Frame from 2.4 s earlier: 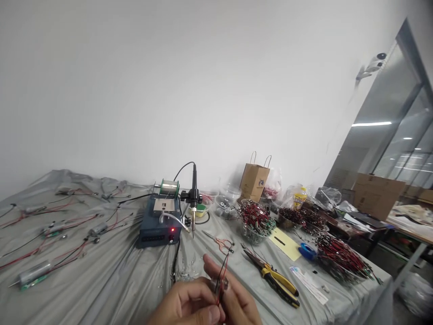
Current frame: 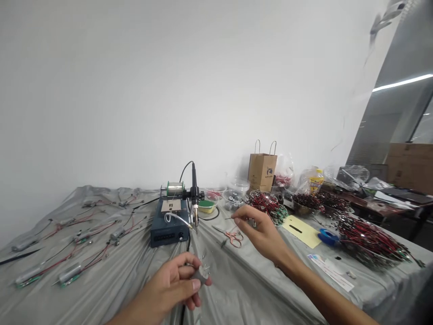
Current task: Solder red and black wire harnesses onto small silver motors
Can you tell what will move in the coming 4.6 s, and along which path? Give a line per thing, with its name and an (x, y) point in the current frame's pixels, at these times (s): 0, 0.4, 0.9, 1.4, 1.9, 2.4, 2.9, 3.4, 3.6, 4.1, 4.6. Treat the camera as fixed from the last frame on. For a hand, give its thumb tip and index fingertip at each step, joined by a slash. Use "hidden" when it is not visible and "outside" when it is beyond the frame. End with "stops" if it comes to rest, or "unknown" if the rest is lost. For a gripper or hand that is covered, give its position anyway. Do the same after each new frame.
small silver motor: (202, 274) (187, 259) (187, 251) (186, 243) (183, 241) (189, 241) (188, 240) (189, 242) (188, 246) (190, 239) (189, 238)
red and black wire harness: (232, 230) (216, 215) (211, 217) (214, 225) (214, 237) (215, 237) (215, 241) (212, 240) stops
left hand: (204, 276)/(199, 268) (195, 252)/(191, 248) unknown
right hand: (235, 217)/(232, 220) (217, 203)/(218, 207) (223, 212)/(223, 215) (220, 217)/(219, 220) (218, 222)/(213, 223) (217, 223)/(214, 224) (209, 231)/(207, 233) stops

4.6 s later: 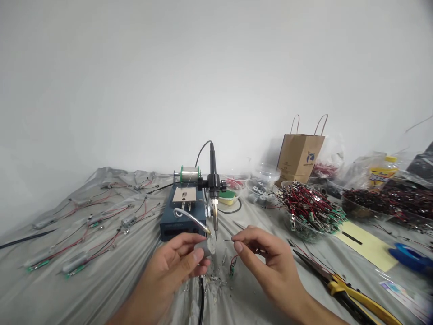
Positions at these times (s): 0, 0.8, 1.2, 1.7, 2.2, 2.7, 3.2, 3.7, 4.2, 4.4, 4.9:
left hand: (204, 243)/(205, 238) (203, 245)/(203, 236) (208, 251)/(205, 239) (208, 250)/(206, 238) (206, 249)/(204, 237) (207, 249)/(205, 236) (205, 246)/(205, 234) stops

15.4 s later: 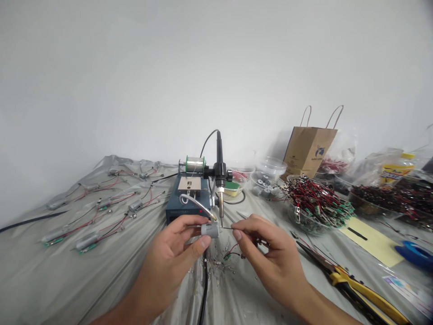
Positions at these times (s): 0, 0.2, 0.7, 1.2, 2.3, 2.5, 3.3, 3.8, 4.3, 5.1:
right hand: (237, 230)/(231, 234) (237, 230)/(230, 235) (236, 230)/(230, 235) (237, 231)/(230, 235) (237, 231)/(231, 235) (236, 230)/(230, 234) (237, 230)/(231, 234) (236, 230)/(230, 235) (236, 230)/(230, 235) (237, 234)/(233, 244)

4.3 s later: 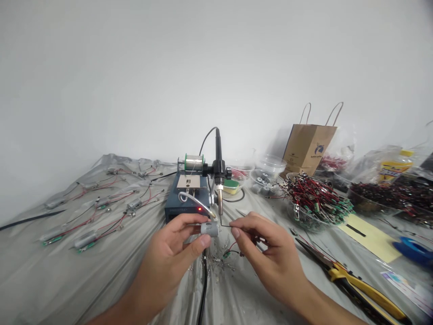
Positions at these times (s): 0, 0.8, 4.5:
right hand: (235, 228)/(229, 233) (236, 232)/(233, 241) (233, 156)/(235, 153)

